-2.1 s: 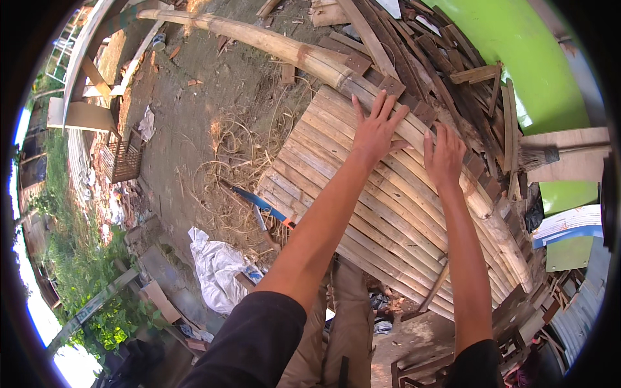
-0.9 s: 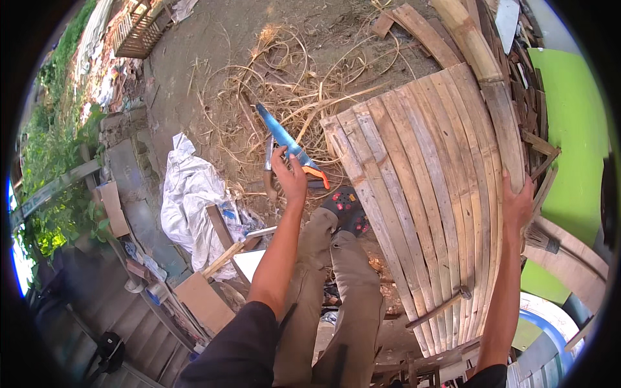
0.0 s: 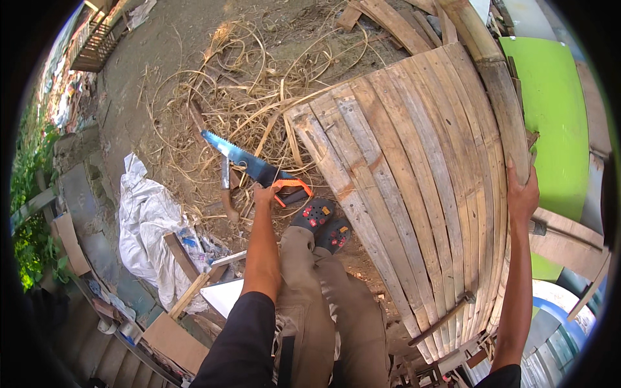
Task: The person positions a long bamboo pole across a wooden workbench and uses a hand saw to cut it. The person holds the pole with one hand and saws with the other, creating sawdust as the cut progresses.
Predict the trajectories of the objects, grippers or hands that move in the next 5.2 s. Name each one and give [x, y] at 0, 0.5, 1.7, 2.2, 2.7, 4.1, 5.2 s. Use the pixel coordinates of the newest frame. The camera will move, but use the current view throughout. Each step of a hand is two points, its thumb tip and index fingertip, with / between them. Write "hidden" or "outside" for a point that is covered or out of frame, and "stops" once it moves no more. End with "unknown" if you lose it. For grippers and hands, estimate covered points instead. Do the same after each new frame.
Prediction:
long bamboo pole: [477, 41] [464, 39] [445, 37] [443, 36] [443, 37] [445, 33] [484, 165]
hand saw with orange handle: [258, 169] [251, 175] [472, 27] [469, 33] [478, 34] [438, 12] [524, 194]
left hand: [278, 183]/[262, 180] [253, 203]/[247, 209] [424, 38]/[419, 32] [417, 51]/[418, 39] [416, 62]/[419, 41] [383, 42]/[367, 42] [482, 214]/[473, 212]
right hand: [511, 161]/[528, 160] [503, 165]/[521, 164] [489, 174]/[511, 169] [491, 173]/[513, 170] [491, 173]/[514, 170] [492, 173]/[513, 168] [487, 272]/[506, 263]

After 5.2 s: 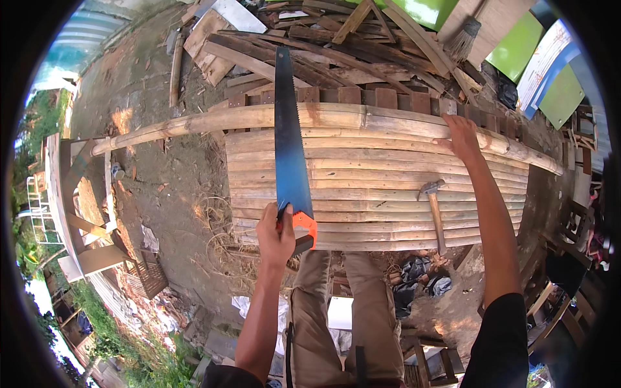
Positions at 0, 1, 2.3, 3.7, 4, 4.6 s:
long bamboo pole: [330, 115] [325, 101] [311, 116] [349, 114] [354, 113] [357, 112]
hand saw with orange handle: [291, 165] [303, 162] [336, 96] [389, 165] [380, 151] [376, 142]
left hand: [288, 208]/[285, 212] [299, 205]/[296, 216] [317, 93]/[326, 97] [351, 125]/[326, 100] [357, 99]/[344, 99] [364, 104]/[344, 103]
right hand: [436, 142]/[443, 114] [391, 124]/[402, 93] [346, 152]/[352, 133] [387, 235]/[390, 236] [373, 210]/[379, 217] [368, 195]/[371, 205]

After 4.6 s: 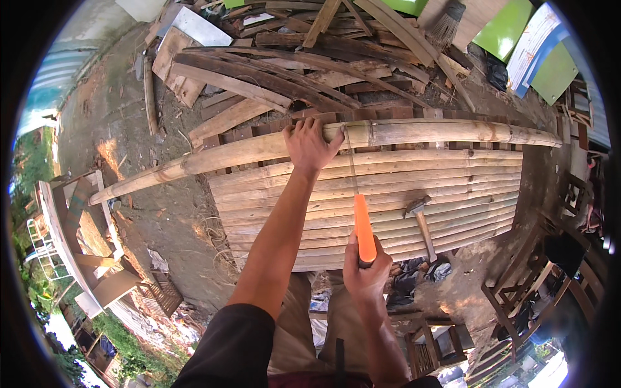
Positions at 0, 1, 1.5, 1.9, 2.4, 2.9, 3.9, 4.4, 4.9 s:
hand saw with orange handle: [355, 184] [356, 159] [356, 185] [356, 190] [355, 168] [348, 116] [361, 190] [352, 131] [355, 142]
left hand: [342, 130]/[322, 126] [324, 126]/[322, 130] [323, 125]/[322, 131] [322, 125]/[321, 131] [323, 123]/[322, 130] [324, 123]/[323, 129] [310, 132]/[309, 128] [317, 130]/[308, 128] [320, 166]/[294, 135]
right hand: [350, 243]/[353, 250] [356, 224]/[356, 238] [359, 243]/[358, 250] [358, 234]/[356, 236] [356, 216]/[358, 224] [351, 163]/[354, 180] [361, 243]/[360, 251] [358, 182]/[360, 195] [364, 191]/[366, 206]

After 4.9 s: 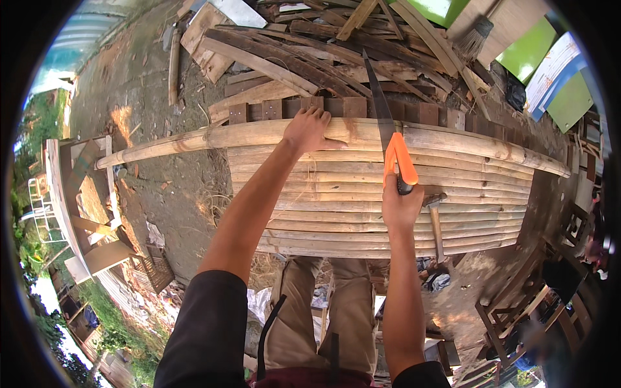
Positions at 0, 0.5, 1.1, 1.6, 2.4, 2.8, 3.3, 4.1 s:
long bamboo pole: [359, 132] [363, 136] [363, 137] [365, 138] [363, 137] [365, 137] [359, 126] [462, 185]
hand saw with orange handle: [387, 126] [387, 130] [384, 137] [385, 160] [384, 194] [385, 140] [412, 233] [470, 288]
left hand: [345, 149]/[323, 116] [358, 124]/[337, 121] [345, 124]/[341, 126] [345, 127]/[342, 125] [346, 124]/[341, 125] [345, 124]/[341, 121] [347, 144]/[337, 112] [444, 199]/[447, 168]
right hand: [390, 174]/[389, 190] [382, 175]/[380, 190] [378, 196]/[375, 207] [376, 224]/[374, 231] [381, 237]/[377, 245] [377, 193]/[376, 202] [388, 296]/[386, 303] [434, 337]/[429, 340]

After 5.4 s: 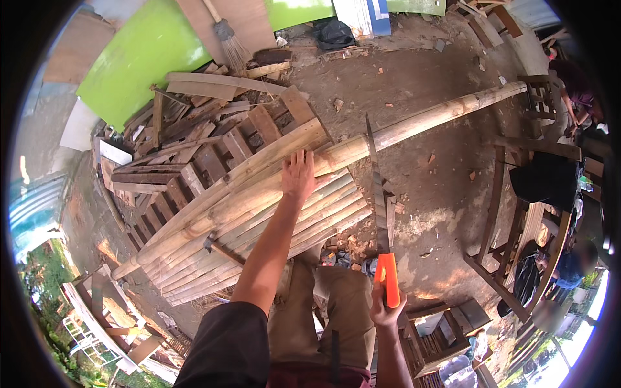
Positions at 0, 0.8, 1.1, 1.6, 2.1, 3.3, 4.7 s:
long bamboo pole: [296, 172] [322, 166] [325, 166] [326, 169] [330, 168] [331, 163] [319, 167]
hand saw with orange handle: [380, 213] [371, 198] [372, 201] [377, 205] [350, 150] [340, 129] [343, 130]
left hand: [329, 176]/[308, 152] [307, 156]/[303, 159] [311, 160]/[305, 161] [314, 164]/[305, 165] [315, 166]/[306, 167] [314, 158]/[307, 161] [301, 202]/[274, 189]
right hand: [377, 287]/[375, 288] [386, 249]/[389, 257] [390, 258]/[391, 262] [391, 255]/[391, 258] [373, 207]/[374, 216] [361, 169]/[367, 181] [362, 163]/[368, 174]

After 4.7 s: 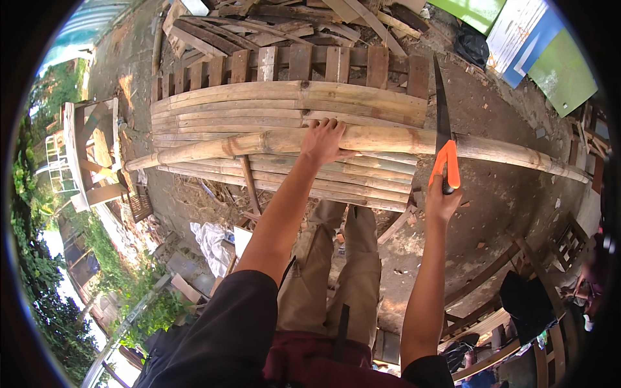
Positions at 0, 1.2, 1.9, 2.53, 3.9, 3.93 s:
long bamboo pole: [393, 140] [396, 148] [392, 152] [405, 152] [397, 179] [398, 180]
hand saw with orange handle: [443, 131] [437, 150] [436, 163] [437, 170] [433, 188] [434, 187]
left hand: [355, 155]/[339, 126] [364, 131]/[359, 132] [365, 136]/[358, 135] [400, 137]/[393, 137] [399, 197]/[393, 164] [399, 197]/[392, 164]
right hand: [437, 170]/[434, 182] [425, 196]/[422, 205] [422, 208]/[419, 211] [427, 225]/[424, 233] [422, 234]/[418, 243] [422, 235]/[418, 242]

